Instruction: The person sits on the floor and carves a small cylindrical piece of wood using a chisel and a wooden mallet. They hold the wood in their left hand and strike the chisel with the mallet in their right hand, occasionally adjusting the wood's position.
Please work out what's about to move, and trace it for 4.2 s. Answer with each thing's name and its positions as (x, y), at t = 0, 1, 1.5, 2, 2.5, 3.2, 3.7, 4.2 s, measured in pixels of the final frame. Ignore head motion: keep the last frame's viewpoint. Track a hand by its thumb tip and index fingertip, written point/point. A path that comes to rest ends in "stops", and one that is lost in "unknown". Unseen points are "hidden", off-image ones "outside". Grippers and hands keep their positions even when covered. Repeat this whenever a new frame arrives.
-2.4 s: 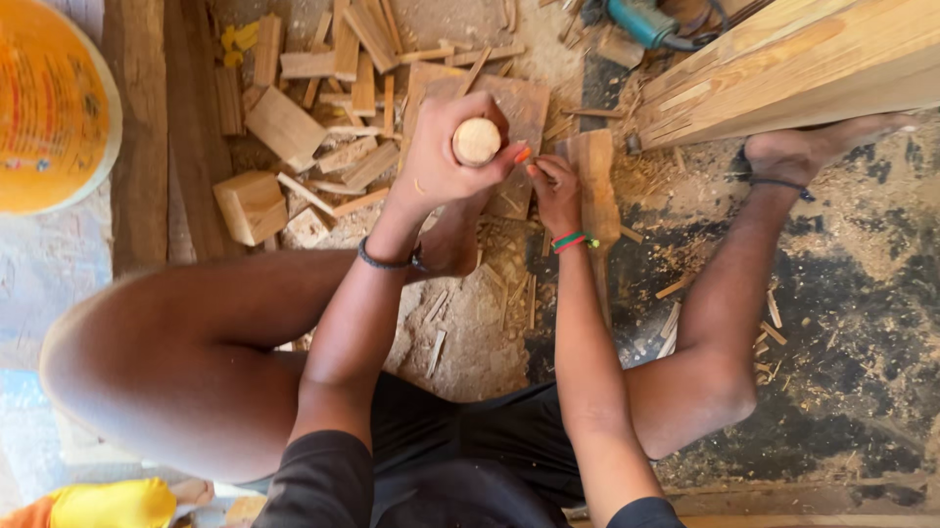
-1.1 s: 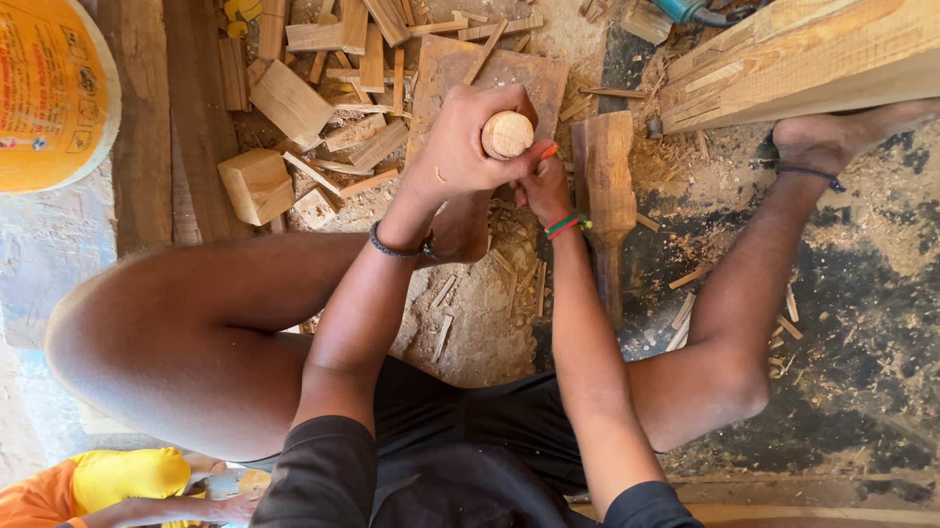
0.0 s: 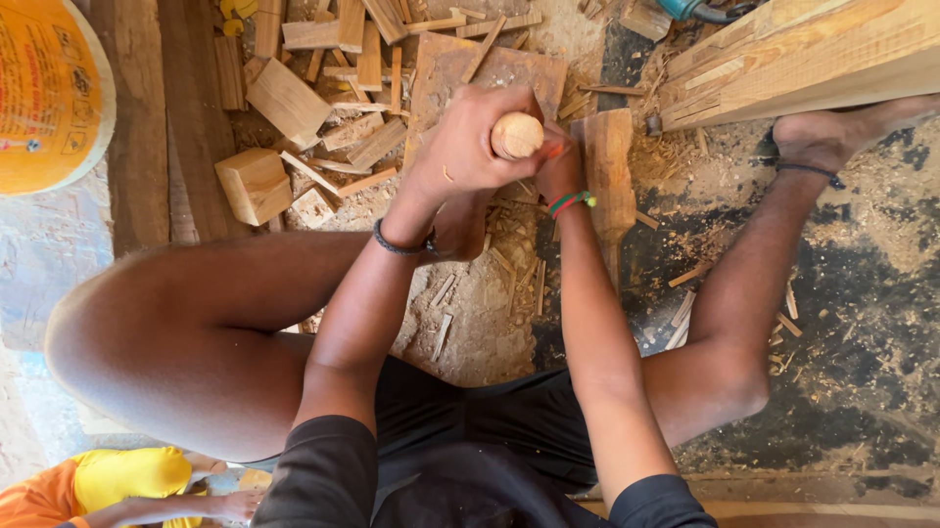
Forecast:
wide chisel with wooden handle: (517, 136) (587, 137) (617, 127) (600, 124) (598, 111) (561, 87) hidden hidden
left hand: (551, 153)/(524, 133) (621, 161)/(596, 135) (632, 154)/(626, 130) (615, 152)/(604, 128) (613, 143)/(594, 120) (583, 122)/(575, 101) (592, 156)/(598, 121) (569, 140)/(584, 103)
right hand: (524, 143)/(519, 131) (603, 163)/(595, 161) (642, 182)/(635, 174) (661, 184)/(658, 175) (663, 215)/(664, 205) (674, 124)/(677, 122) (483, 83)/(547, 104) (471, 31)/(529, 67)

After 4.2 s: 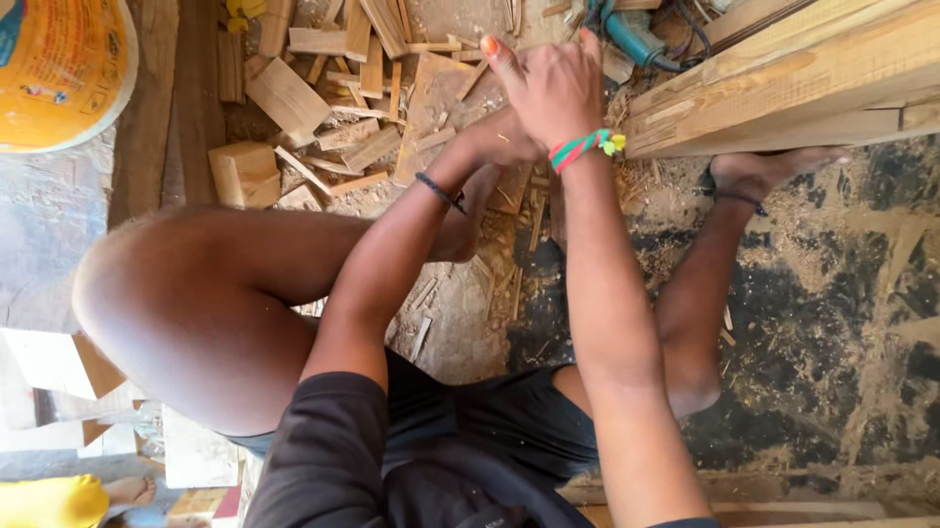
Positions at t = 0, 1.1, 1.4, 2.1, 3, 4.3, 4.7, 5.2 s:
wide chisel with wooden handle: hidden (477, 85) (431, 48) (425, 67) (351, 35) (406, 53) (420, 56) (430, 62)
small wooden wedge: (435, 139) (435, 139) (435, 139) (435, 139) hidden (507, 147) stops
left hand: (549, 154)/(563, 123) (493, 88)/(492, 72) (465, 31)/(446, 32) (469, 47)/(448, 57) outside/(380, 20) (456, 30)/(434, 46) (471, 39)/(446, 53) (474, 47)/(450, 60)
right hand: (487, 39)/(527, 80) (543, 128)/(537, 123) (506, 153)/(507, 133) (655, 271)/(661, 268) (439, 137)/(433, 117) (516, 149)/(513, 137) stops

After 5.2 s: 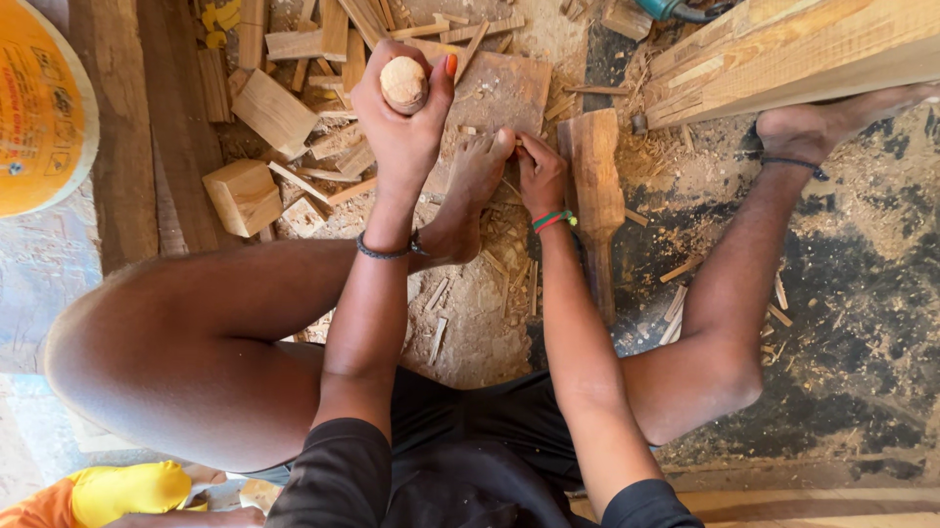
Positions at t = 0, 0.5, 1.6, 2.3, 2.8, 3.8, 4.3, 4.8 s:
wide chisel with wooden handle: (404, 84) (452, 93) (604, 137) (588, 70) (597, 92) (500, 75) (435, 69) (428, 72)
small wooden wedge: (517, 148) (518, 155) hidden hidden hidden hidden (563, 190) (768, 348)
left hand: (449, 61)/(425, 78) (505, 67)/(477, 82) (617, 158)/(609, 132) (611, 104)/(596, 79) (616, 119)/(596, 93) (543, 84)/(526, 83) (489, 61)/(463, 72) (477, 45)/(452, 63)
right hand: (524, 147)/(520, 131) (523, 155)/(527, 143) (615, 199)/(609, 189) (615, 173)/(605, 167) (780, 35)/(739, 64) (521, 149)/(516, 124) (561, 183)/(564, 178) (793, 340)/(804, 353)

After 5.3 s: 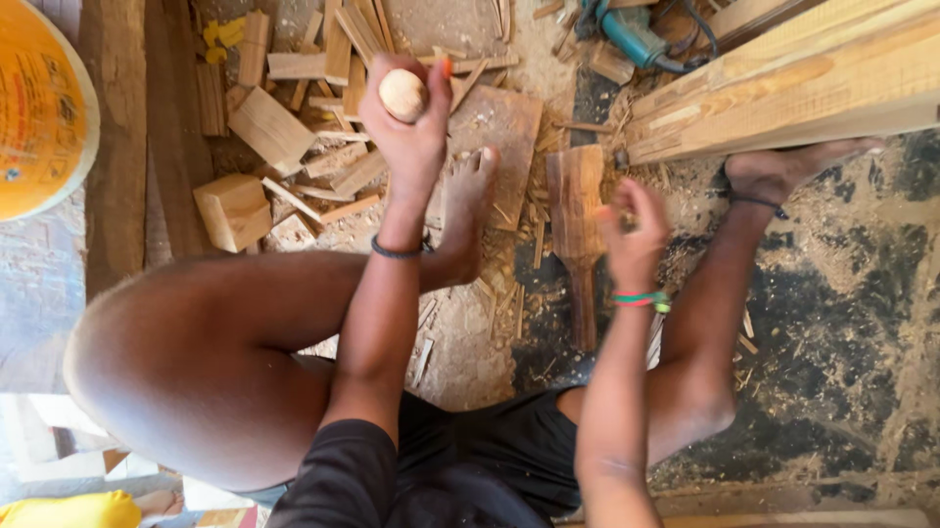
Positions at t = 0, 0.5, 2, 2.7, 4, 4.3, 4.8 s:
wide chisel with wooden handle: (402, 95) (704, 320) (692, 268) (669, 238) (693, 228) (676, 251) (652, 261)
flat rectangular wood offcut: (360, 173) (360, 173) (360, 173) (360, 173) hidden hidden (473, 121)
thin wooden stick: (468, 84) (468, 84) (468, 84) (468, 84) (468, 84) (445, 49) (438, 36)
left hand: (445, 63)/(427, 83) (731, 373)/(714, 318) (367, 191)/(334, 153) (348, 157)/(337, 151) (474, 172)/(474, 174) (460, 97)/(454, 102) (482, 123)/(464, 119)
right hand: (602, 204)/(626, 179) (590, 282)/(601, 270) (620, 298)/(632, 291) (743, 52)/(816, 45) (830, 104)/(797, 64) (815, 81)/(778, 66) (611, 245)/(607, 258)

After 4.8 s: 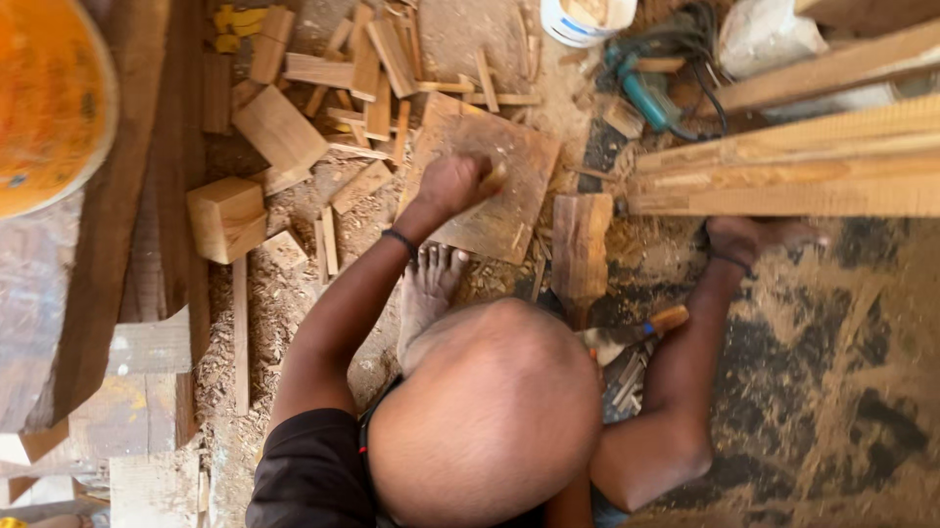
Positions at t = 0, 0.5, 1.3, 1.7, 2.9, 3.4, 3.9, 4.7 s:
wide chisel with wooden handle: (643, 329) (641, 322) (651, 282) (603, 207) (537, 211) (552, 217) (581, 245) (616, 297)
flat rectangular wood offcut: (493, 177) (479, 248) hidden hidden (475, 232) hidden hidden hidden
left hand: (504, 183)/(483, 173) (490, 222)/(480, 188) (781, 284)/(778, 229) (642, 221)/(623, 209) (596, 212)/(569, 201) (609, 220)/(584, 210) (635, 256)/(613, 243) (664, 309)/(647, 296)
right hand: (607, 309)/(599, 318) (590, 350)/(575, 364) (566, 302)/(561, 289) (498, 235)/(506, 228) (474, 219)/(484, 203) (476, 204)/(488, 182) (468, 203)/(475, 177) (498, 195)/(490, 165)

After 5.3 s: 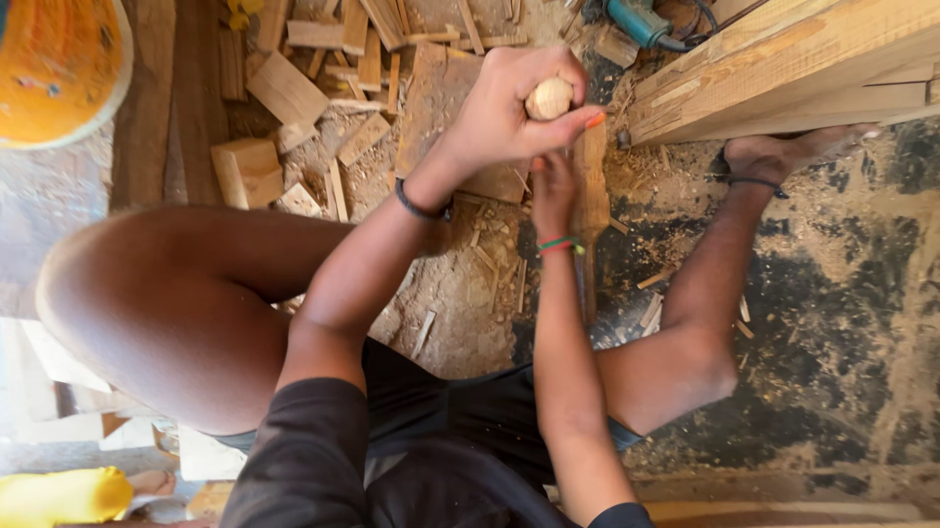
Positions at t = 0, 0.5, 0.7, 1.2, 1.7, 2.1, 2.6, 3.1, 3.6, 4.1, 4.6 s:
wide chisel with wooden handle: (549, 100) (563, 108) (536, 96) (516, 57) (547, 82) (561, 91) (558, 93) (562, 90) (561, 87) (552, 100) (528, 105)
wooden mallet: (592, 198) (592, 198) (591, 189) (599, 187) (697, 183) (865, 273) (635, 146) (851, 288) (728, 139) (886, 239) (581, 107)
left hand: (595, 113)/(568, 96) (581, 142)/(568, 113) (558, 133)/(542, 108) (559, 71)/(528, 61) (576, 107)/(562, 88) (587, 114)/(569, 98) (586, 113)/(582, 79) (592, 120)/(565, 99) (584, 124)/(575, 103) (582, 122)/(558, 107) (559, 118)/(557, 91)
right hand: (534, 161)/(536, 153) (636, 202)/(631, 200) (599, 213)/(623, 212) (567, 233)/(628, 221) (623, 233)/(651, 219) (801, 230)/outside (619, 236)/(734, 179) (882, 248)/(938, 243) (656, 229)/(785, 202) (700, 167)/(846, 122) (604, 191)/(708, 110)

